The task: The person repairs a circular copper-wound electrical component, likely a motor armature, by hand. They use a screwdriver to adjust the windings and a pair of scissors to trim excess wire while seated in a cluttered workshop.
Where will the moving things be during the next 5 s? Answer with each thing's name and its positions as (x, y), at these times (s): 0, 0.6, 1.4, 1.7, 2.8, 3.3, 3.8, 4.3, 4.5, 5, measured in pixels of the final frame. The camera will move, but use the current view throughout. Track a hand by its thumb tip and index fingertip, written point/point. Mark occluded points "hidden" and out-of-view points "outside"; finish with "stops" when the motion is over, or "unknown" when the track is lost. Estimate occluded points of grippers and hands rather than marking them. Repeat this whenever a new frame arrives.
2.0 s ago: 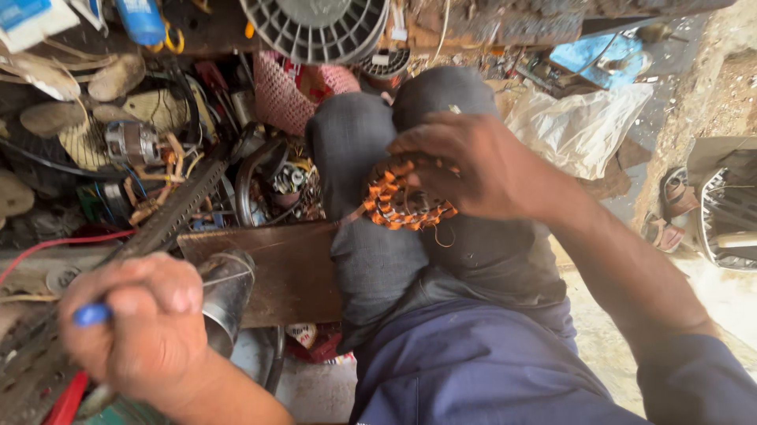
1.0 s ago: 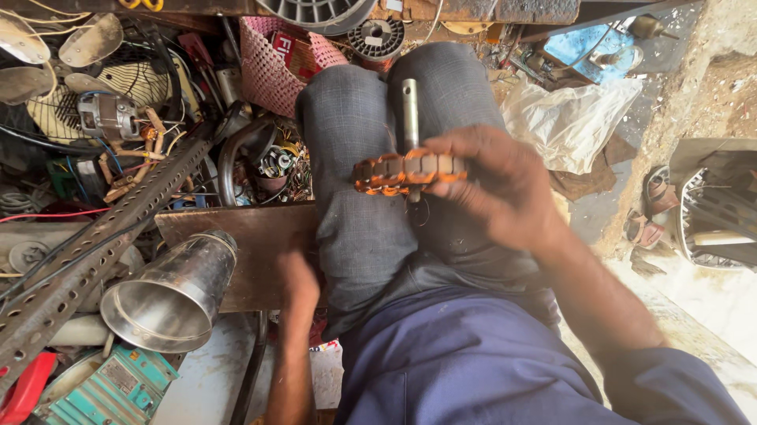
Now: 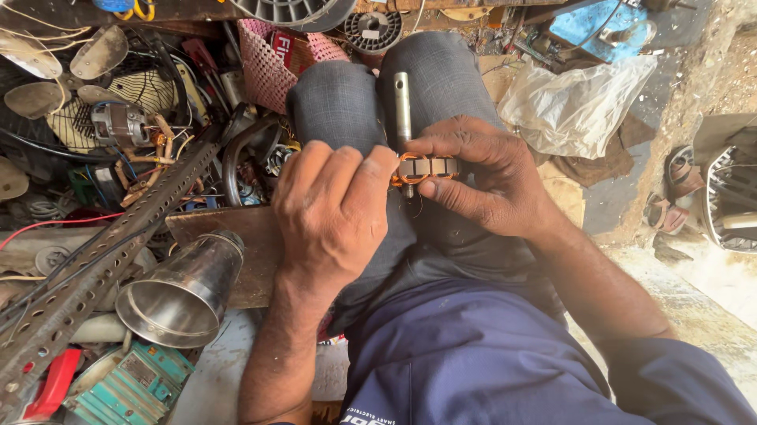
copper-wound circular stator with metal shaft: (408, 169) (408, 168) (412, 168) (411, 170) (402, 160) (403, 164) (408, 163) (423, 162) (423, 160) (418, 156)
left hand: (384, 162)/(386, 154) (400, 107)/(391, 114) (418, 88)/(403, 94) (414, 84)/(409, 90) (402, 190)/(384, 181) (416, 204)/(410, 197) (408, 198)/(405, 190) (419, 194)/(419, 190) (417, 167)/(413, 163) (408, 170)/(402, 170)
right hand: (424, 193)/(415, 149) (423, 191)/(414, 149) (421, 147)/(408, 141) (420, 152)/(420, 137) (433, 178)/(421, 138) (433, 182)/(422, 138) (426, 182)/(441, 132) (435, 191)/(449, 180) (444, 191)/(467, 179) (439, 177)/(447, 181)

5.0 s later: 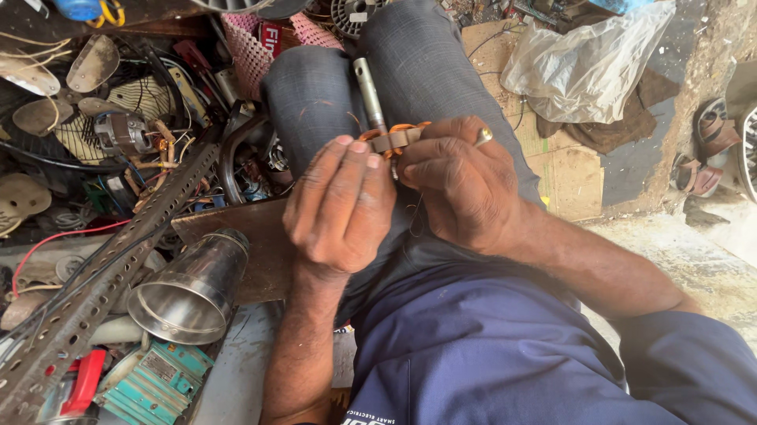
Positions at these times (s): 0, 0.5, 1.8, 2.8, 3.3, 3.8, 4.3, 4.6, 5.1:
copper-wound circular stator with metal shaft: (386, 142) (382, 156) (381, 176) (371, 196) (381, 198) (375, 195) (384, 194) (389, 193) (396, 188)
left hand: (379, 158)/(372, 157) (388, 170)/(381, 169) (390, 199)/(388, 198) (346, 219)/(345, 204) (344, 210)/(353, 195) (349, 214)/(355, 196) (379, 194)/(371, 185) (387, 181)/(379, 168) (388, 161)/(389, 139)
right hand: (412, 161)/(414, 164) (407, 110)/(414, 110) (415, 154)/(414, 136) (398, 196)/(398, 175) (413, 195)/(391, 184) (398, 196)/(384, 180) (418, 194)/(399, 177) (410, 183)/(406, 163) (421, 132)/(411, 112)

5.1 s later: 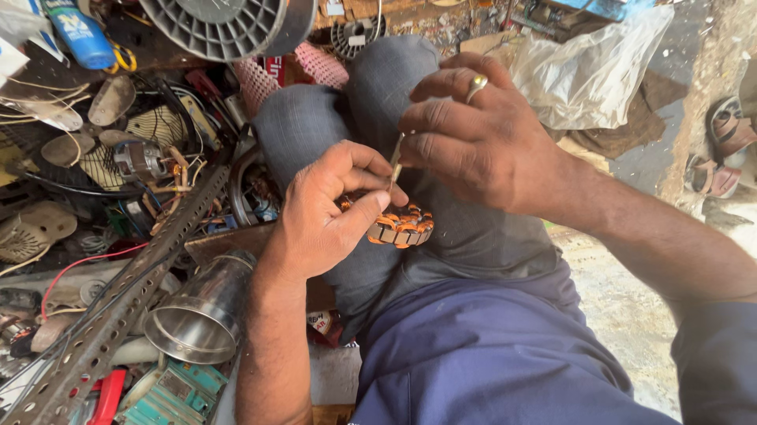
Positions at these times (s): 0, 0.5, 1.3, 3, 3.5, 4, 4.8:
copper-wound circular stator with metal shaft: (392, 217) (390, 227) (389, 227) (394, 207) (390, 212) (378, 208) (380, 216)
left hand: (384, 192)/(383, 170) (397, 173)/(394, 149) (374, 178)/(368, 166) (268, 197)/(236, 177) unknown
right hand: (413, 165)/(401, 148) (456, 170)/(463, 159) (405, 202)/(404, 203) (441, 150)/(444, 156) (440, 135)/(443, 146) (445, 119)/(445, 125) (454, 83)/(452, 93)

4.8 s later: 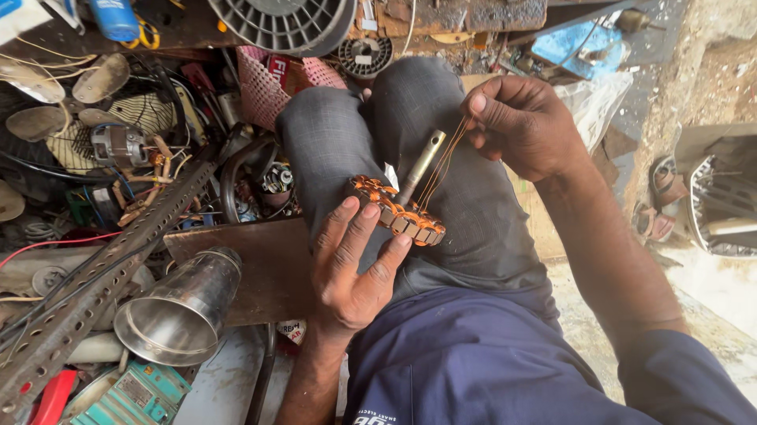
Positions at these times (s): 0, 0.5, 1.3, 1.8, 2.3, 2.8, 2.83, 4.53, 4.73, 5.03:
copper-wound circular stator with metal shaft: (399, 213) (402, 210) (395, 214) (421, 222) (415, 201) (426, 207) (427, 205) (379, 208) (378, 215) (378, 198)
orange-handled scissors: outside outside outside outside outside outside outside hidden hidden (547, 144)
left hand: (396, 241)/(398, 232) (399, 236)/(396, 236) (420, 266)/(356, 208) (454, 246)/(390, 188) (429, 244)/(405, 152) (431, 230)/(424, 210) (430, 232)/(425, 214) (404, 245)/(370, 183) (420, 242)/(352, 193) (430, 226)/(356, 183)
right hand: (477, 102)/(473, 111) (463, 254)/(461, 222) (425, 227)/(411, 213) (452, 208)/(447, 199) (483, 180)/(481, 178) (465, 197)/(467, 185) (467, 197)/(470, 185) unknown

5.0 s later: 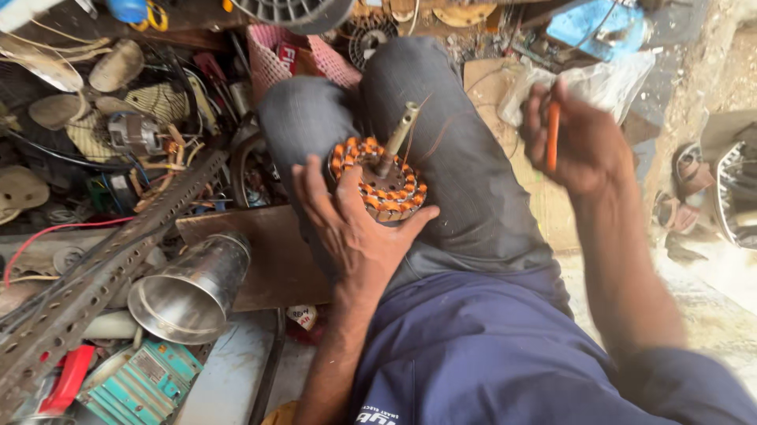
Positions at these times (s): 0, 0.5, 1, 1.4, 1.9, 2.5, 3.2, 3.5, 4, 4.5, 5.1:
copper-wound circular stator with metal shaft: (378, 181) (393, 175) (395, 214) (388, 184) (396, 261) (388, 270) (396, 262) stops
orange-handled scissors: (552, 130) (533, 225) (525, 223) (521, 217) (515, 217) (467, 239) (546, 302) (502, 312) (427, 286) (437, 275) outside
thin strand of copper wire: hidden (479, 135) (458, 164) (435, 161) (406, 158) (388, 168) (390, 175) (368, 162) (366, 172) (361, 176) (218, 150)
left hand: (432, 211)/(356, 165) (417, 218)/(402, 185) (399, 180)/(400, 172) (418, 209)/(414, 195) (389, 230)/(384, 225) (349, 245)/(353, 227) (377, 273)/(378, 267) (376, 270)/(375, 263) (379, 276)/(370, 269) (368, 268)/(360, 268) (253, 216)/(246, 216)
right hand: (578, 77)/(555, 85) (545, 230)/(511, 185) (566, 266)/(516, 180) (551, 252)/(515, 176) (535, 266)/(505, 186) (482, 266)/(460, 230) (558, 324)/(512, 284) (510, 335)/(474, 311) (436, 322)/(410, 302) (450, 301)/(422, 273) outside

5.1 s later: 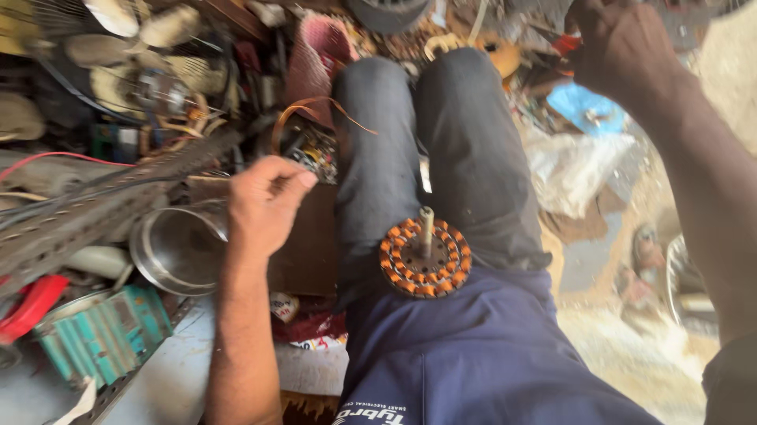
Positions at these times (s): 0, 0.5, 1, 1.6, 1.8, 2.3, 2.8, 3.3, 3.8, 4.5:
orange-handled scissors: (568, 45) hidden hidden hidden hidden hidden hidden hidden hidden (553, 164)
thin strand of copper wire: (310, 103) (335, 98) (415, 192) hidden hidden hidden hidden hidden hidden hidden
left hand: (313, 175)/(307, 174) (342, 176)/(332, 178) (401, 205)/(402, 205) (406, 187)/(414, 178) (413, 197)/(423, 193) (405, 172)/(416, 174) (410, 176)/(416, 174) (442, 189)/(445, 169) (489, 221)/(500, 187) (422, 72)/(417, 93)
right hand: (569, 49)/(578, 28) (566, 12)/(566, 3) (425, 179)/(421, 184) (433, 204)/(427, 197) (433, 199)/(431, 190) (431, 187)/(412, 176) (429, 184)/(429, 179) (447, 147)/(423, 148) (481, 104)/(469, 138) (469, 187)/(427, 130)

